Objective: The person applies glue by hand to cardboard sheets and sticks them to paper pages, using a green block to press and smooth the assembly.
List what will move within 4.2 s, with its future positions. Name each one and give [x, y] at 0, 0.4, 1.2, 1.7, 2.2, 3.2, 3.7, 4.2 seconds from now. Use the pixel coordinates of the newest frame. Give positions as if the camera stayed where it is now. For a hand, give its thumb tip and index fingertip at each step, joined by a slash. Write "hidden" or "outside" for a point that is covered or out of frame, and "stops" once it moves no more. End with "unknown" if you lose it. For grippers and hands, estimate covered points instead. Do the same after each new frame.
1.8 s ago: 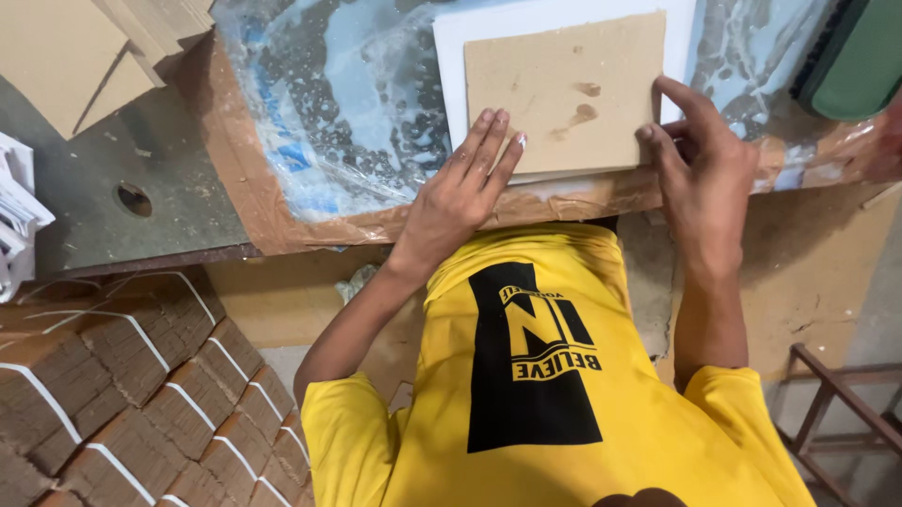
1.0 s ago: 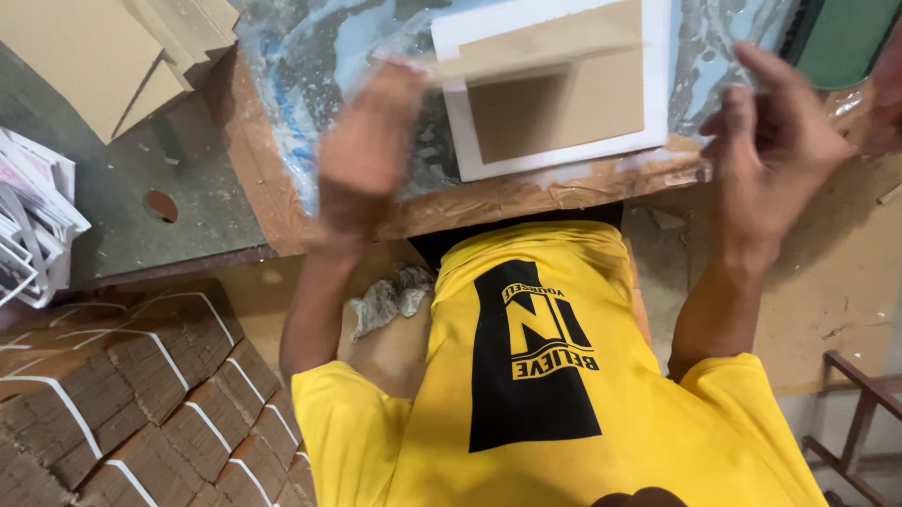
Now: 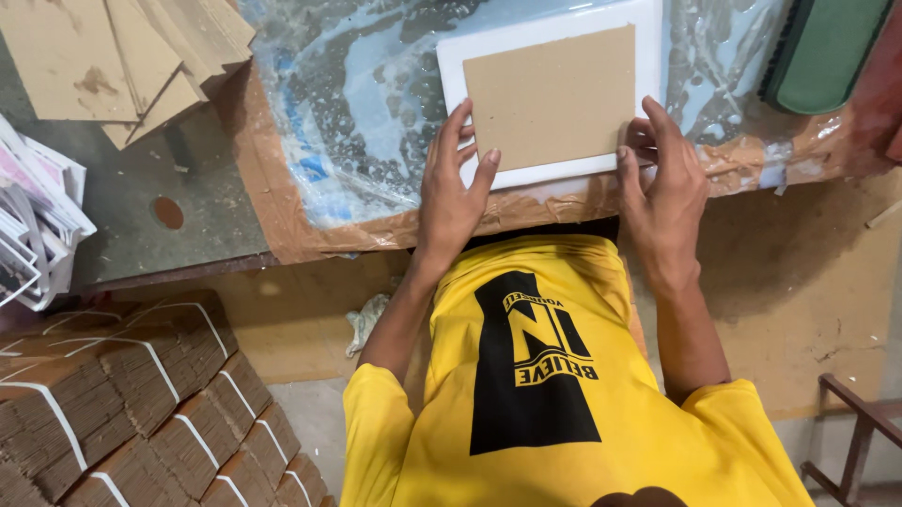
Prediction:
white paper pages with brown cardboard on top: [551, 96] [539, 96] [546, 96] [546, 93] [542, 100] [536, 95] [534, 111] [536, 106]
left hand: [489, 154]/[462, 105] [467, 105]/[428, 55] [460, 106]/[437, 71] [470, 185]/[479, 166] [458, 186]/[466, 179] [466, 175]/[460, 162] [478, 160]/[438, 53] [489, 149]/[426, 59]
right hand: [628, 153]/[647, 104] [546, 135]/[546, 88] [536, 137]/[535, 91] [536, 135]/[536, 91] [534, 136]/[534, 93] [532, 133]/[535, 89] [534, 139]/[536, 101] [575, 159]/[567, 147]

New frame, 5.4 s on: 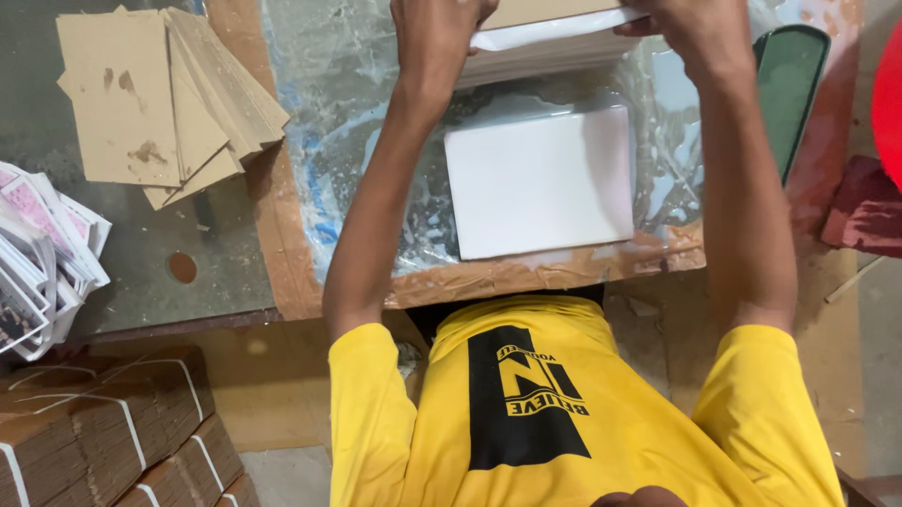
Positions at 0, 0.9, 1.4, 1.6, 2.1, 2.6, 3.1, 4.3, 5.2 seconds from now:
stack of white paper pages: [540, 183] [523, 180] [525, 193] [526, 202] [505, 175] stops
green block brush: [789, 96] [789, 96] [789, 96] [789, 96] [761, 136] [749, 144] [532, 266] [665, 266] [653, 166]
left hand: [488, 11]/[469, 18] [453, 236]/[435, 173] [460, 230]/[456, 171] [456, 220]/[419, 163] [455, 211]/[426, 151] [431, 238]/[416, 202] [359, 329]/[335, 308] [414, 312]/[401, 287] [449, 234]/[435, 161]
right hand: outside [629, 211]/[639, 176] [613, 224]/[618, 188] [623, 212]/[638, 173] [695, 173]/[719, 144] [733, 155]/[764, 136] [546, 303]/[503, 297] [683, 321]/[646, 280] [657, 154]/[710, 150]

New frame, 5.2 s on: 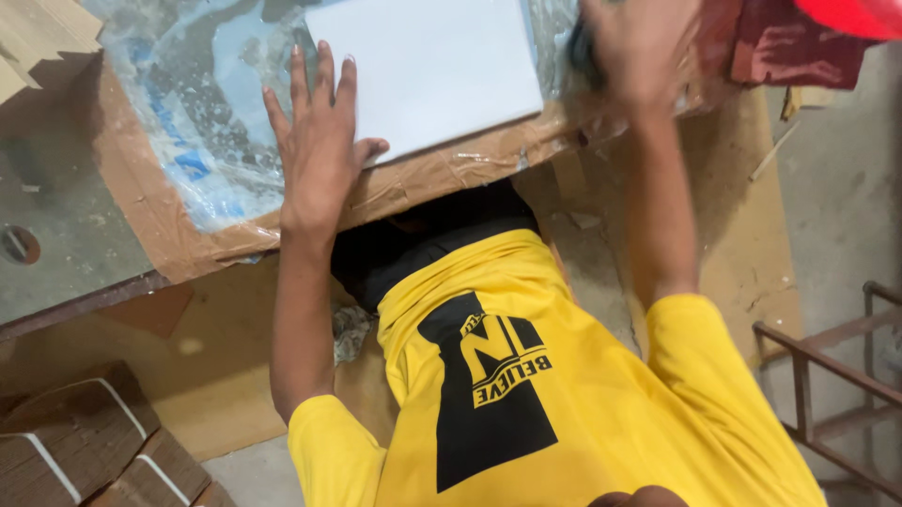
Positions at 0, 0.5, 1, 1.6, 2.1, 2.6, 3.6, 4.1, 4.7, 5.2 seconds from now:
green block brush: [595, 35] [717, 39] outside stops
glossy plastic-covered cardboard scraper: hidden hidden hidden [779, 88] [683, 147] [679, 137] [661, 121] [726, 126] [653, 134] [645, 130]
left hand: [385, 153]/[349, 64] [384, 149]/[346, 58] [385, 142]/[345, 53] [388, 147]/[351, 60] [387, 143]/[351, 55] [390, 140]/[355, 54] stops
right hand: [598, 14]/outside [694, 59]/[759, 3] unknown

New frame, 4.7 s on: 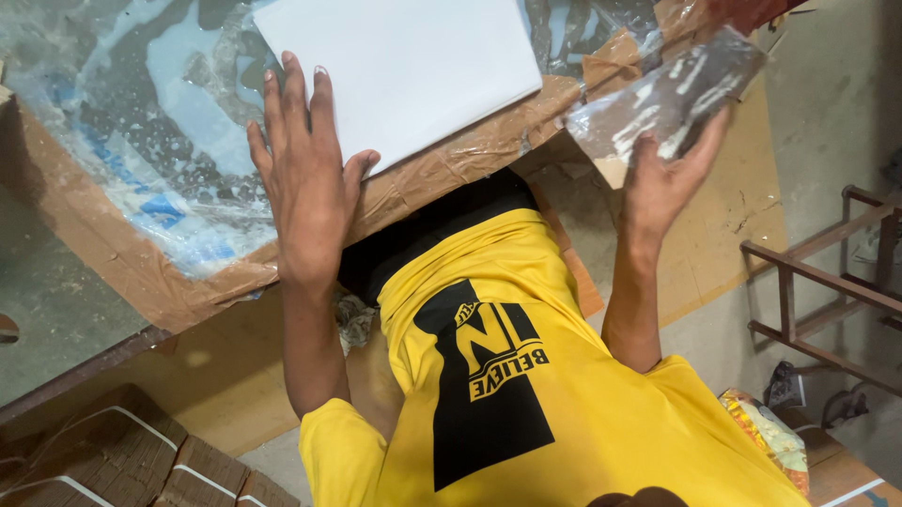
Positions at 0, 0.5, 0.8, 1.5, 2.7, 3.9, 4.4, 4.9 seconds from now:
glossy plastic-covered cardboard scraper: [665, 106] [653, 95] [657, 94] [805, 100] [702, 82] [681, 81] [813, 65] hidden
right hand: [644, 136]/[719, 98] [633, 125]/[701, 100] [630, 117]/[689, 102] [789, 109]/[824, 94] [701, 114]/[756, 72] [665, 99]/[724, 99] [795, 85]/[839, 76] outside

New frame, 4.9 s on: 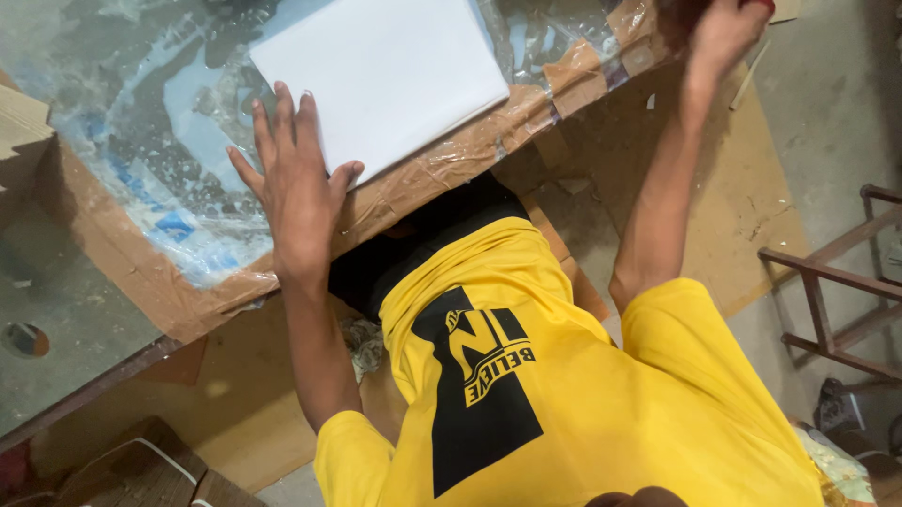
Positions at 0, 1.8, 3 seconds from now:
glossy plastic-covered cardboard scraper: hidden [659, 98] [641, 119]
left hand: [361, 171]/[301, 93] [358, 163]/[306, 82] [353, 161]/[306, 75]
right hand: outside [719, 86]/[725, 81] [622, 118]/[626, 121]

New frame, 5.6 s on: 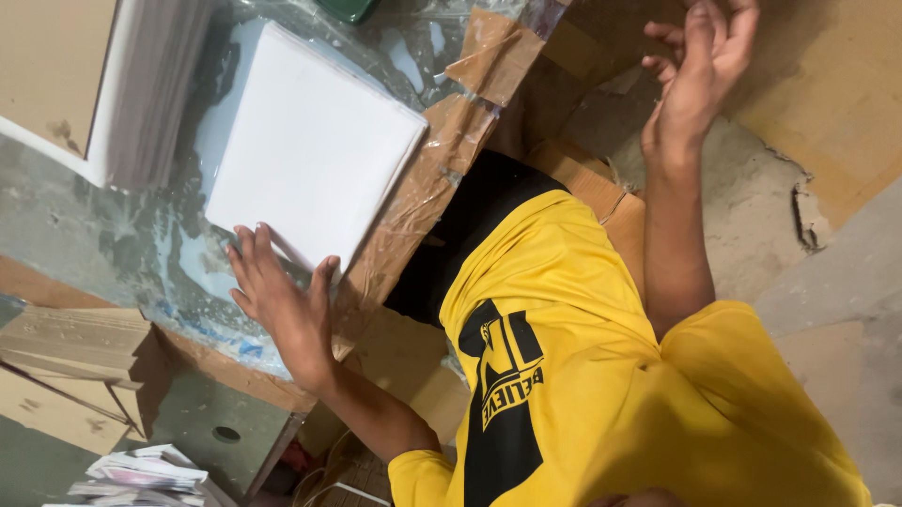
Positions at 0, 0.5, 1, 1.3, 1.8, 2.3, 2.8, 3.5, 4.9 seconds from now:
stack of white paper pages: [313, 155] [313, 155] [313, 155] [313, 155] [313, 155] [313, 155] [313, 155] [283, 162] [255, 213]
green block brush: [345, 8] [345, 8] outside [248, 132] [212, 177] [194, 70] outside outside [236, 11]
left hand: [341, 256]/[262, 225] [342, 268]/[265, 235] [328, 276]/[249, 250] [321, 273]/[250, 253] [310, 273]/[252, 258] [298, 275]/[242, 259] [306, 279]/[245, 263] [304, 278]/[242, 264] [295, 278]/[241, 265]

